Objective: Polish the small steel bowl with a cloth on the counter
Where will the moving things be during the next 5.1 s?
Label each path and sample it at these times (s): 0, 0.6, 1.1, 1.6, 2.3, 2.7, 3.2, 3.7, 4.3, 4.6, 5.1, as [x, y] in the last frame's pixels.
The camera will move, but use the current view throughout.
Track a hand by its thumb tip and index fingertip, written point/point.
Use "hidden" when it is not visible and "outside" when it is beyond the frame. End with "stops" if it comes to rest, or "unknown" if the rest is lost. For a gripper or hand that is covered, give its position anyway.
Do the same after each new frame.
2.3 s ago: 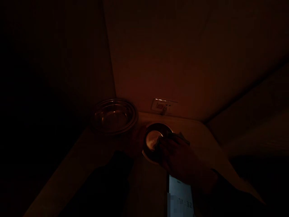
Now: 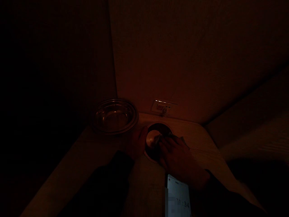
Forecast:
small steel bowl: [159, 142] [158, 141] [159, 142] [156, 144] [154, 145] [156, 143] [156, 143] [156, 144] [155, 142] [153, 146] [151, 145]
dark polishing cloth: [167, 143] [165, 141] [166, 142] [167, 146] [168, 146] [164, 141] [166, 142] [161, 140] [166, 142] [165, 144] [163, 144]
left hand: [146, 127]/[151, 132] [146, 127]/[152, 133] [146, 127]/[151, 131] [146, 129]/[150, 129] [142, 128]/[145, 128] [144, 128]/[150, 131] [144, 128]/[150, 128] [144, 128]/[150, 133] [144, 129]/[149, 128] [143, 129]/[146, 128] [142, 127]/[146, 128]
right hand: [159, 152]/[157, 143] [158, 151]/[157, 141] [158, 151]/[156, 142] [159, 159]/[156, 149] [156, 159]/[156, 152] [156, 152]/[155, 139] [157, 153]/[156, 141] [149, 154]/[147, 140] [160, 154]/[158, 145] [156, 158]/[155, 148] [155, 156]/[155, 149]

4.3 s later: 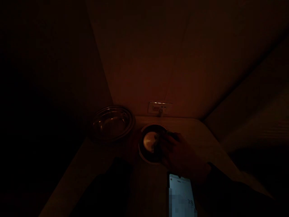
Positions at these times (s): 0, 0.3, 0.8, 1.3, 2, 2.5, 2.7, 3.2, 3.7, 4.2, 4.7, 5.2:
dark polishing cloth: [164, 143] [163, 144] [162, 145] [159, 140] [158, 138] [159, 141] [163, 145] [164, 139] [163, 149] [175, 133] [155, 156] [156, 154]
right hand: [160, 155]/[157, 146] [156, 160]/[154, 149] [155, 158]/[154, 151] [150, 151]/[147, 139] [147, 151]/[144, 140] [155, 157]/[149, 147] [162, 156]/[158, 150] [159, 147]/[153, 142] [164, 161]/[153, 148] [176, 137]/[170, 130] [156, 164]/[147, 154] [154, 161]/[147, 158]

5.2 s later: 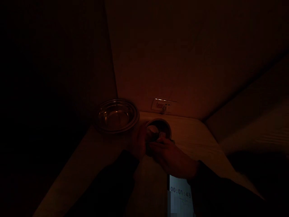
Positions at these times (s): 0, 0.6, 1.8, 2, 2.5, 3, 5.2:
small steel bowl: [158, 137] [159, 138] [159, 139] [159, 140] [160, 140] [165, 141] hidden
dark polishing cloth: [158, 149] [167, 141] [167, 145] [171, 145] [178, 150] [171, 155] [161, 143]
left hand: [144, 126]/[150, 124] [146, 125]/[152, 127] [145, 125]/[152, 129] [145, 125]/[152, 128] [148, 127]/[152, 125] [150, 128]/[156, 125] unknown
right hand: [156, 154]/[149, 151] [162, 146]/[156, 140] [162, 148]/[157, 147] [169, 157]/[160, 151] [176, 158]/[167, 151] [166, 157]/[160, 151] [158, 145]/[150, 137]

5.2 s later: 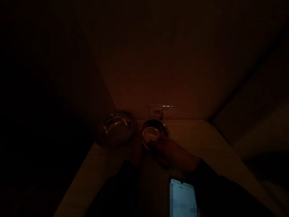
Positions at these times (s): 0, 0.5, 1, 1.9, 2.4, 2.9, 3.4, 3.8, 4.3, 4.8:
dark polishing cloth: [158, 152] [160, 158] [159, 156] [161, 157] [155, 161] [152, 162] [159, 162] [153, 162] [151, 161] [154, 163]
right hand: [155, 155]/[147, 147] [160, 162]/[149, 150] [162, 160]/[151, 152] [163, 165]/[154, 156] [154, 162]/[146, 149] [149, 160]/[142, 150] [155, 163]/[149, 157] [150, 161]/[144, 150] [148, 159]/[143, 147] [152, 160]/[143, 152]

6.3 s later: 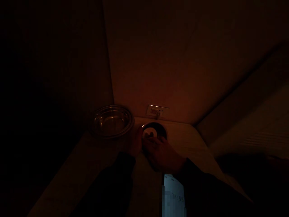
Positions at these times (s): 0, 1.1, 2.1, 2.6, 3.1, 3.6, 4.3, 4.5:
dark polishing cloth: [151, 154] [150, 152] [153, 138] [151, 155] [164, 149] [163, 153] [155, 156] [152, 157]
right hand: [149, 154]/[142, 144] [146, 155]/[140, 142] [149, 145]/[143, 134] [148, 162]/[143, 147] [165, 154]/[157, 144] [164, 157]/[151, 150] [156, 157]/[146, 151] [150, 156]/[141, 150]

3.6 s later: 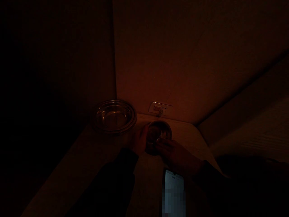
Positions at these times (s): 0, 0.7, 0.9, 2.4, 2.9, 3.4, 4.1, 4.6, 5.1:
small steel bowl: [158, 137] [158, 136] [156, 134] [158, 128] [152, 126] [154, 127] [158, 133] stops
dark polishing cloth: [164, 151] [156, 153] [153, 154] [158, 146] [151, 142] [157, 141] [168, 143] [167, 143] [166, 142]
left hand: [146, 126]/[151, 127] [145, 125]/[150, 126] [142, 124]/[146, 124] [145, 121]/[149, 124] [139, 122]/[142, 118] [145, 123]/[144, 118] [146, 125]/[145, 121] unknown
right hand: [165, 155]/[153, 147] [157, 155]/[148, 148] [151, 153]/[143, 146] [155, 145]/[150, 138] [148, 141]/[143, 136] [158, 145]/[150, 134] [168, 144]/[160, 136] stops

